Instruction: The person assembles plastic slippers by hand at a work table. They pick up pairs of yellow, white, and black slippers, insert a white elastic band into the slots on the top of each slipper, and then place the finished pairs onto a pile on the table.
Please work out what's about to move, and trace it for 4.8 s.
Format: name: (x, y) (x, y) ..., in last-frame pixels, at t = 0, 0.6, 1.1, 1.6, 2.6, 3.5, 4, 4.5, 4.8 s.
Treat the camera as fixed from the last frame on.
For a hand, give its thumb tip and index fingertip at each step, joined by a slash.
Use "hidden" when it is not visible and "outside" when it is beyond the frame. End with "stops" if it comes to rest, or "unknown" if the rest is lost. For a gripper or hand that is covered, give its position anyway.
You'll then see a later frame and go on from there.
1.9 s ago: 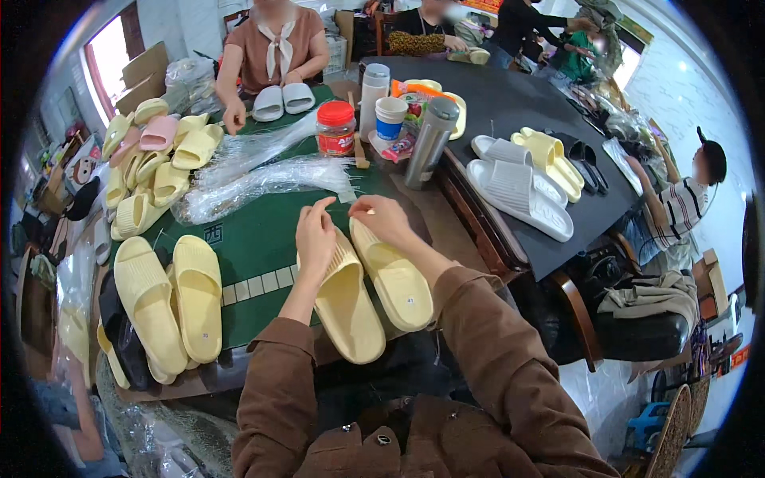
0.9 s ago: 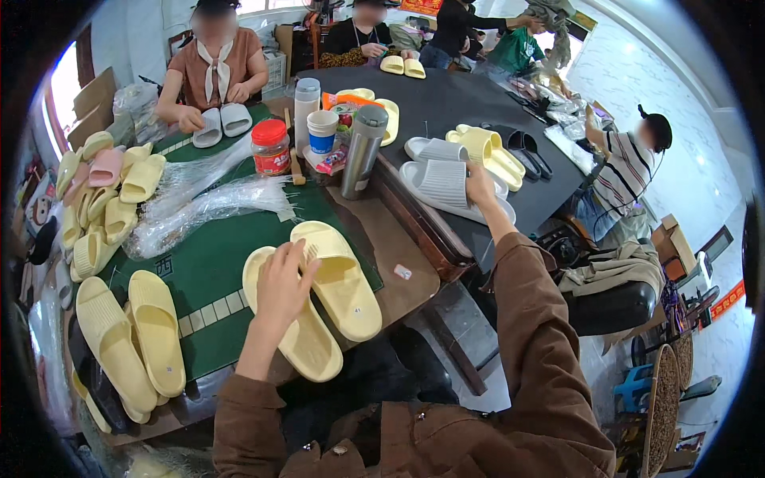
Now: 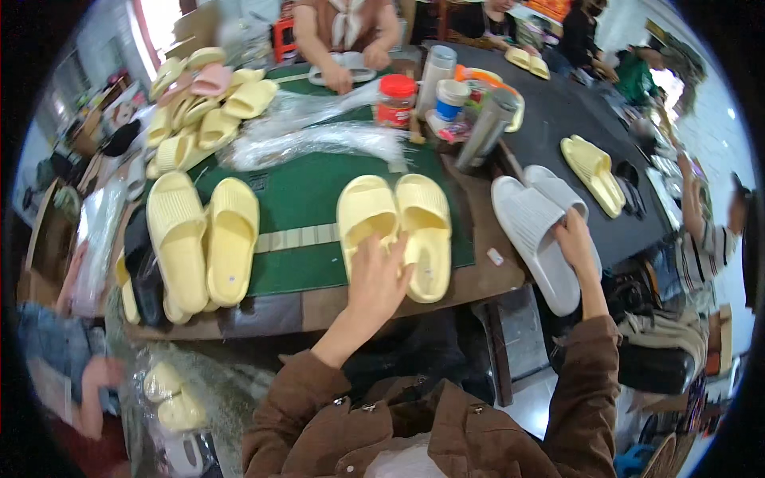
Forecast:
pair of yellow slippers: (394, 237) (331, 252) (270, 251) (221, 250) stops
pair of light grey slippers: (544, 235) (550, 233) (428, 255) (379, 244) (384, 241) (379, 241) (379, 245) (388, 268) (385, 270)
left hand: (412, 262)/(407, 233) (341, 253)/(344, 227) (266, 257)/(270, 229) (211, 255)/(212, 232) (344, 283)/(360, 272) (366, 256)/(353, 239) (386, 238)/(367, 221) (411, 275)/(375, 256) (403, 261)/(375, 250)
right hand: (558, 223)/(562, 215) (562, 223)/(561, 209) (438, 242)/(442, 234) (392, 235)/(394, 222) (500, 228)/(494, 223) (399, 224)/(399, 211) (391, 221)/(391, 218) (400, 247)/(402, 247) (398, 245)/(401, 248)

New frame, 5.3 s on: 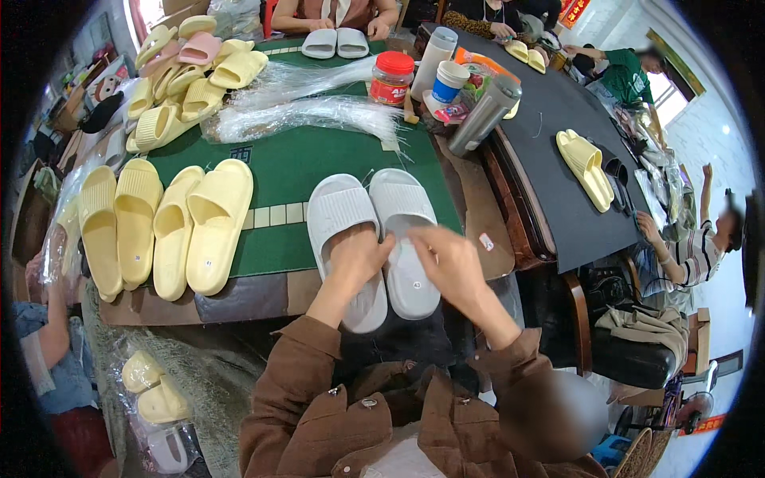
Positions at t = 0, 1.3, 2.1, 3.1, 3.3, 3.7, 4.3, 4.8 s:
thin clear plastic tie: hidden hidden (375, 165) (383, 168) (379, 162) (413, 160) (438, 184) (466, 213)
left hand: (394, 238)/(369, 235) (386, 249)/(364, 232) (366, 172)/(366, 172) (367, 172)/(360, 176) (356, 164)/(354, 158) (526, 357)/(564, 334) (522, 422)/(558, 398) (390, 284)/(391, 246)
right hand: (418, 240)/(414, 230) (382, 171)/(382, 172) (392, 159)/(387, 163) (401, 156)/(394, 158) (414, 149)/(404, 151) (458, 150)/(450, 150) (584, 159)/(577, 145) (501, 169)/(491, 164)

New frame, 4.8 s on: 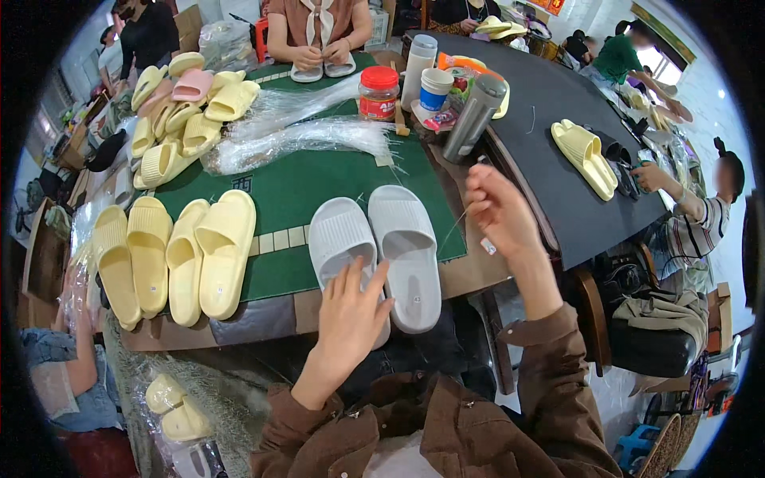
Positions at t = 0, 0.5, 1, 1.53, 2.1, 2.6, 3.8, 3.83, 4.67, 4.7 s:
pair of light grey slippers: (377, 263) (374, 266) (378, 262) (375, 263) (377, 263) (374, 263) (376, 258) (382, 256) (271, 222) (250, 223)
pair of yellow slippers: (583, 157) (583, 157) (583, 157) (583, 157) (583, 157) (579, 155) (579, 186) (588, 189) (495, 236) (482, 239)
left hand: (388, 299)/(385, 262) (395, 272)/(389, 245) (410, 283)/(382, 238) (397, 282)/(376, 239) (390, 278)/(376, 242) (384, 294)/(367, 262) (394, 292)/(380, 257) (397, 291)/(383, 258) (280, 254)/(279, 225) (258, 250)/(256, 219)
right hand: (485, 174)/(475, 171) (419, 186)/(403, 181) (524, 175)/(507, 170) (584, 198)/(572, 196) (585, 186)/(582, 182) (597, 164)/(602, 156) (596, 187)/(601, 175) (602, 188)/(605, 179) (514, 220)/(513, 209) (499, 223)/(498, 211)

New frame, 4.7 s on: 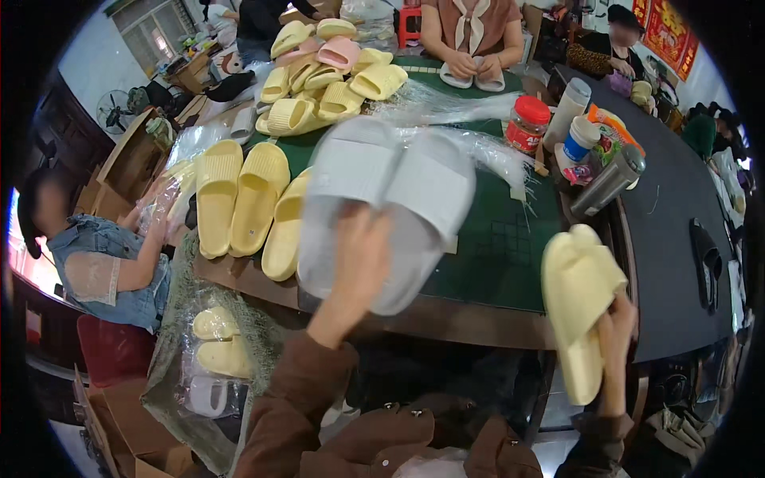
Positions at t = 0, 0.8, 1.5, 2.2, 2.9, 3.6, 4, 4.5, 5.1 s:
pair of light grey slippers: (385, 214) (278, 196) (281, 202) stops
pair of yellow slippers: (581, 307) (489, 267) (494, 271) (509, 288) (509, 288) (509, 288) (509, 288) (504, 284) (501, 288)
thin clear plastic tie: hidden hidden hidden hidden (565, 338) (515, 315) (495, 380) hidden hidden
left hand: (379, 239)/(388, 209) (285, 212)/(277, 185) (499, 256)/(497, 227) (509, 296)/(527, 274) (518, 376)/(553, 376) (440, 295)/(452, 289) (475, 304)/(479, 300) (497, 283)/(489, 260) (509, 302)/(496, 275)
right hand: (600, 297)/(603, 285) (495, 260)/(505, 248) (512, 295)/(513, 291) (561, 322)/(556, 295) (591, 301)/(587, 288) (602, 314)/(599, 309) (562, 320)/(561, 313) (528, 286)/(531, 275) (518, 272)/(515, 272)

